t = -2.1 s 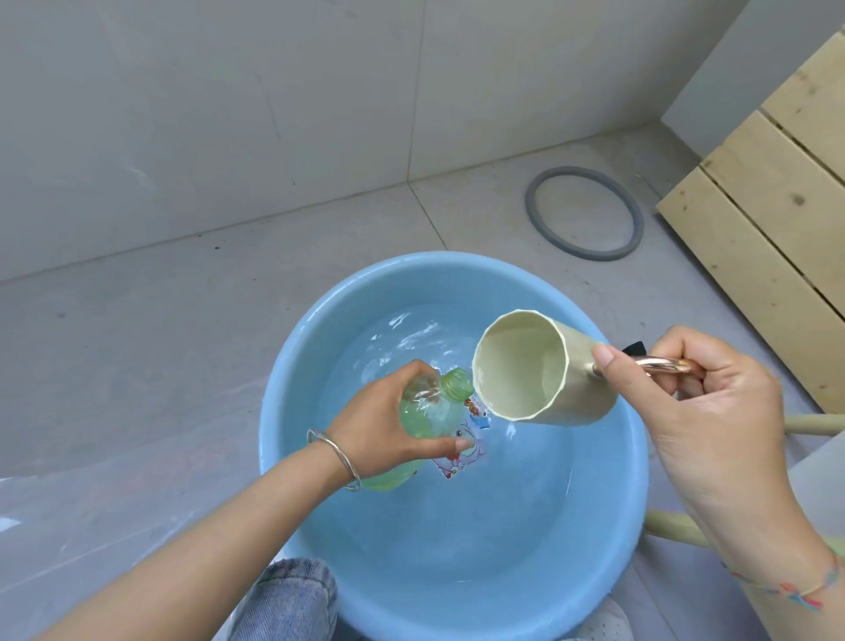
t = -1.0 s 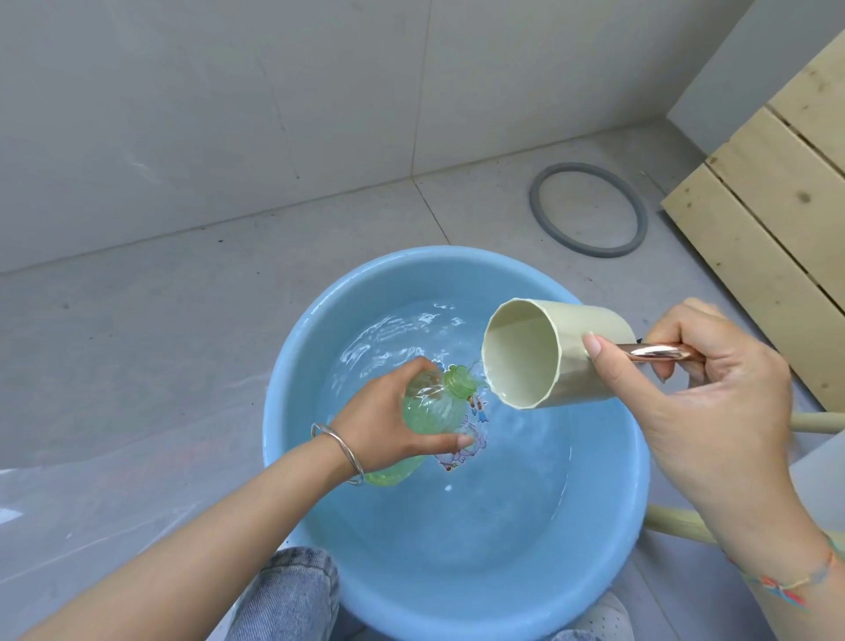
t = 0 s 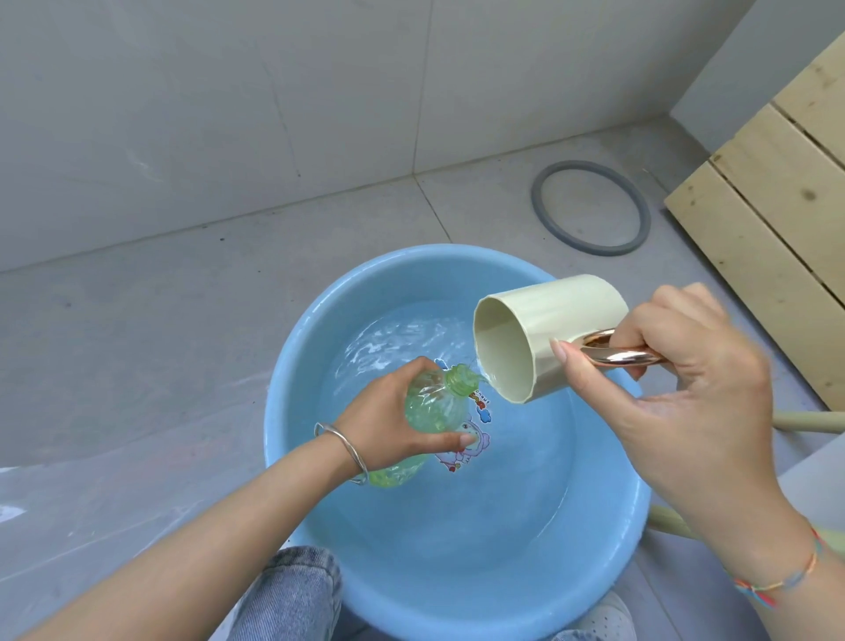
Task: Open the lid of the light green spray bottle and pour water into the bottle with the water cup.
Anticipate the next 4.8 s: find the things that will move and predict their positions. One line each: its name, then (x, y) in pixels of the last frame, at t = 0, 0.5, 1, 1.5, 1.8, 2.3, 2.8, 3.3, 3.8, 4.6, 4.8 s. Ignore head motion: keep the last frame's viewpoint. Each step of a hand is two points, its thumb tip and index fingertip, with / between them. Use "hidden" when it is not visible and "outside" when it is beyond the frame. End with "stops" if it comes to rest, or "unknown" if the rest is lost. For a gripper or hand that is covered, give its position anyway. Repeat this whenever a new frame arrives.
cream mug with metal ring handle: (548, 336) (540, 327) (552, 316) (539, 389) (533, 404) (535, 386) (547, 339) (547, 336) (554, 334) (556, 317) (555, 309)
light green textured bottle: (429, 414) (430, 414) (428, 409) (416, 392) (413, 383) (415, 386) (431, 395) (437, 400) stops
left hand: (474, 438)/(449, 380) (476, 437)/(449, 384) (473, 428)/(446, 375) (465, 407)/(436, 357) (461, 398)/(432, 348) (465, 402)/(434, 354) (478, 418)/(448, 365) (482, 424)/(455, 366) stops
right hand: (562, 337)/(622, 375) (546, 343)/(592, 383) (571, 326)/(618, 371) (553, 363)/(595, 393) (532, 387)/(569, 405) (572, 360)/(602, 395) (616, 316)/(658, 361) (594, 325)/(643, 364) (583, 328)/(637, 365) (559, 331)/(607, 368) (555, 330)/(602, 370)

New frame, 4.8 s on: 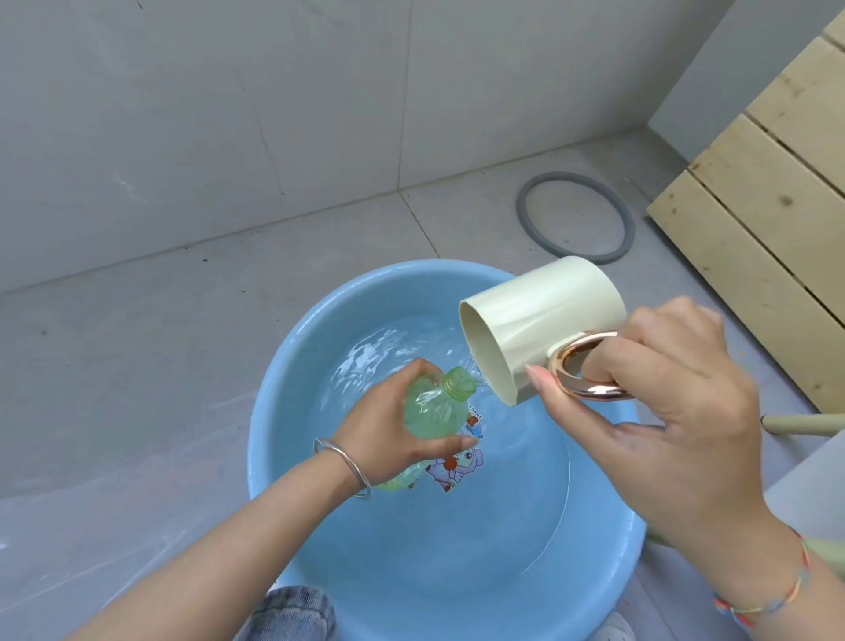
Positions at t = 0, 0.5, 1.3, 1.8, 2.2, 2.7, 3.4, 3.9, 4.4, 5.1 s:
cream mug with metal ring handle: (541, 328) (535, 340) (525, 432) (518, 404) (529, 366) (533, 366) (533, 359) (534, 349) (518, 347) (527, 426)
light green textured bottle: (429, 418) (427, 418) (407, 418) (408, 420) (419, 424) (423, 429) (427, 428) (427, 428) (427, 429) (414, 421)
left hand: (475, 441)/(445, 382) (473, 440)/(444, 386) (456, 433)/(426, 382) (457, 438)/(426, 387) (473, 451)/(434, 392) (475, 456)/(436, 395) (475, 453)/(438, 394) (473, 450)/(440, 393) (480, 453)/(442, 396) (461, 441)/(426, 391)
right hand: (542, 349)/(591, 389) (568, 333)/(622, 379) (526, 411)/(564, 429) (573, 375)/(612, 406) (594, 347)/(642, 388) (574, 354)/(625, 391) (552, 359)/(603, 392) (541, 359)/(593, 395) (521, 375)/(567, 414) (532, 413)/(568, 428)

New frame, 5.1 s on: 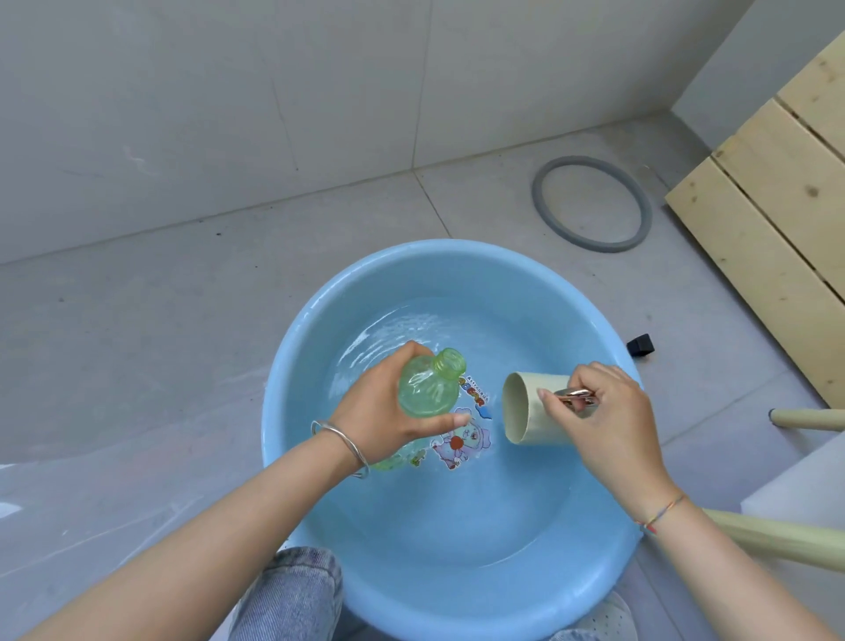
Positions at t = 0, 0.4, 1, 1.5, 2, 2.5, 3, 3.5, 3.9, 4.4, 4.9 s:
cream mug with metal ring handle: (536, 407) (527, 404) (546, 338) (541, 339) (533, 329) (527, 323) (543, 336) (535, 412) (528, 417) (533, 351) (542, 340)
left hand: (472, 419)/(437, 369) (469, 421)/(437, 372) (476, 427)/(443, 373) (488, 431)/(449, 374) (479, 425)/(447, 371) (486, 427)/(449, 373) (476, 425)/(443, 372) (471, 423)/(440, 371) (472, 423)/(439, 372) (477, 431)/(447, 373) (481, 428)/(449, 375)
right hand: (541, 395)/(578, 410) (541, 383)/(582, 408) (609, 323)/(658, 366) (570, 336)/(617, 378) (557, 341)/(602, 377) (539, 349)/(585, 386) (576, 331)/(624, 374) (538, 405)/(572, 414) (542, 398)/(582, 420) (593, 342)/(629, 377) (573, 341)/(612, 381)

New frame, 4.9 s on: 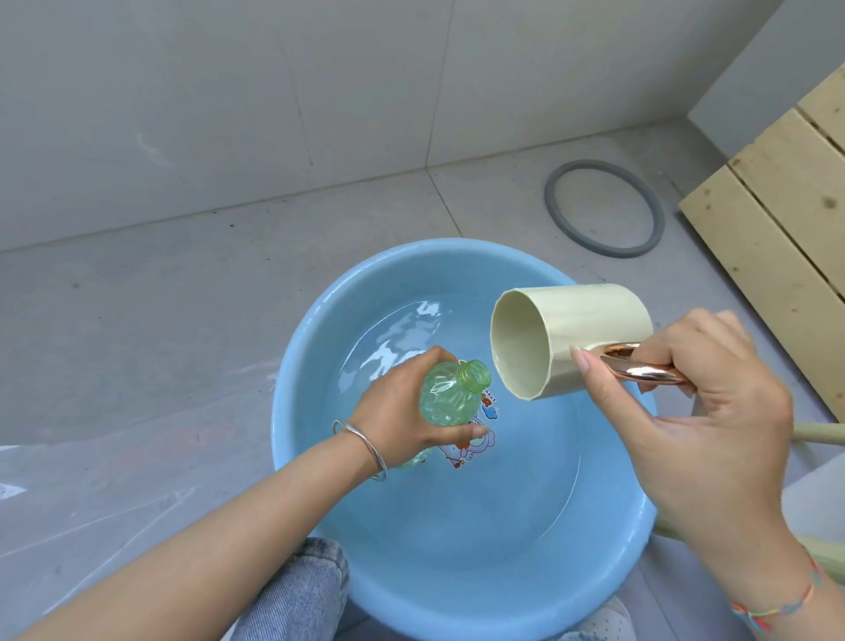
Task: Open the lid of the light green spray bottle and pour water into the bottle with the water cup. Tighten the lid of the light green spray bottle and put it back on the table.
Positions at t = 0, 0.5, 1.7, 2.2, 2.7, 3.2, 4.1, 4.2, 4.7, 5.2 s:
light green textured bottle: (446, 404) (445, 404) (602, 349) hidden hidden hidden hidden hidden hidden hidden
left hand: (489, 428)/(458, 373) (494, 431)/(457, 372) (764, 399)/(641, 270) unknown
right hand: (588, 344)/(626, 385) (563, 351)/(605, 392) outside unknown

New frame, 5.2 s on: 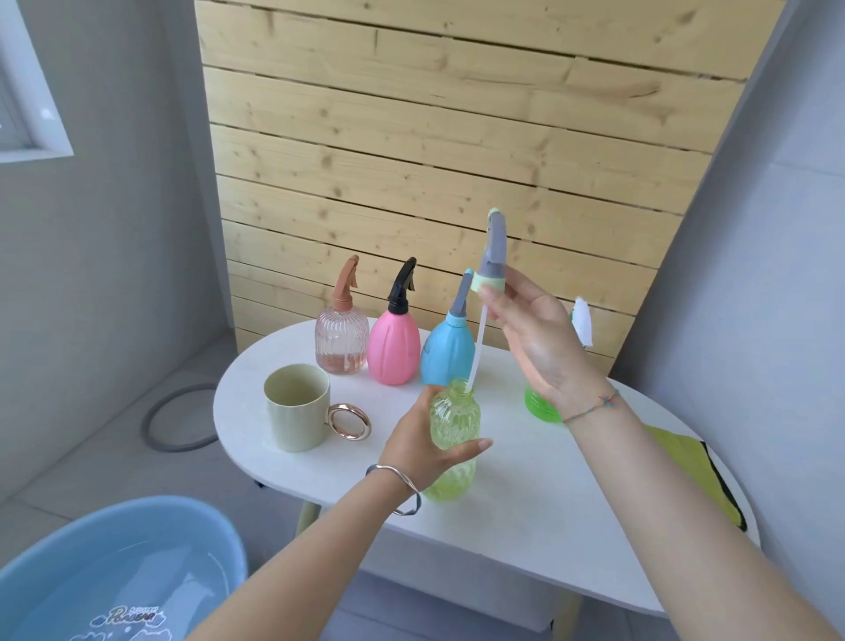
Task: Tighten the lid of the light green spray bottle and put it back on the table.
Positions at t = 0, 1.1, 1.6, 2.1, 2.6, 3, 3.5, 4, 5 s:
gray and mint spray head with tube: (492, 251) (465, 354) (469, 350) (461, 350) (466, 349) (467, 349) (469, 351) stops
left hand: (489, 439)/(453, 394) (484, 449)/(457, 398) (480, 452)/(454, 389) (449, 453)/(449, 389) (474, 328)/(468, 337) (478, 330)/(477, 338) (484, 332)/(479, 343) (493, 332)/(472, 345) (482, 330)/(479, 336)
right hand: (479, 289)/(476, 270) (453, 399)/(449, 378) (439, 387)/(467, 377) (439, 387)/(461, 375) (445, 384)/(453, 368) (442, 382)/(459, 369) (446, 388)/(456, 370) (460, 394)/(454, 373) (464, 388)/(464, 373)

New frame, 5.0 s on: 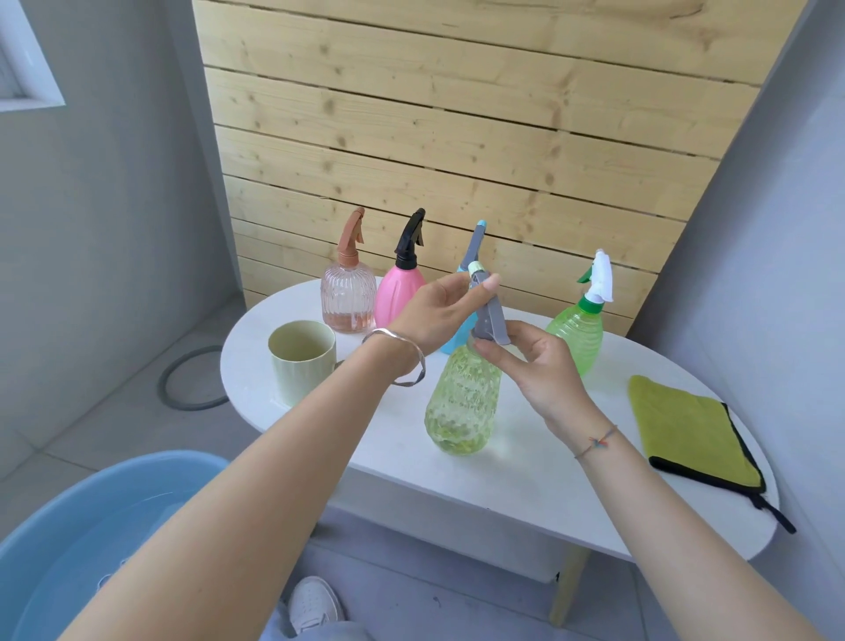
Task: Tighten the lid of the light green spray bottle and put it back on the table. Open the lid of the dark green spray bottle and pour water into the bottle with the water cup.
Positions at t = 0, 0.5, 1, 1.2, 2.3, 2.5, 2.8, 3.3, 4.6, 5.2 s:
light green textured bottle: (463, 399) (469, 396) (461, 401) (464, 411) (515, 293) (516, 294) (534, 312) (534, 312) (534, 312) hidden
gray and mint spray head with tube: (487, 305) (488, 304) (483, 305) (487, 306) (538, 238) (538, 238) (547, 233) stops
dark green spray bottle with white trigger: (576, 337) (576, 337) (576, 337) (576, 337) (576, 337) (576, 337) (576, 337) (579, 336) (488, 323) (507, 328)
left hand: (494, 281)/(491, 289) (479, 418)/(473, 362) (480, 418)/(465, 362) (456, 395)/(440, 342) (469, 314)/(445, 282) (466, 316)/(440, 282) (473, 312)/(450, 287) (510, 322)/(490, 295) (503, 311)/(487, 289) (509, 283)/(506, 285)
right hand: (474, 342)/(474, 327) (475, 348)/(467, 329) (462, 341)/(471, 324) (461, 345)/(468, 323) (519, 283)/(524, 266) (517, 282)/(523, 264) (572, 273)/(591, 253) (578, 306)/(587, 306) (520, 237)/(487, 257) (515, 230)/(492, 244)

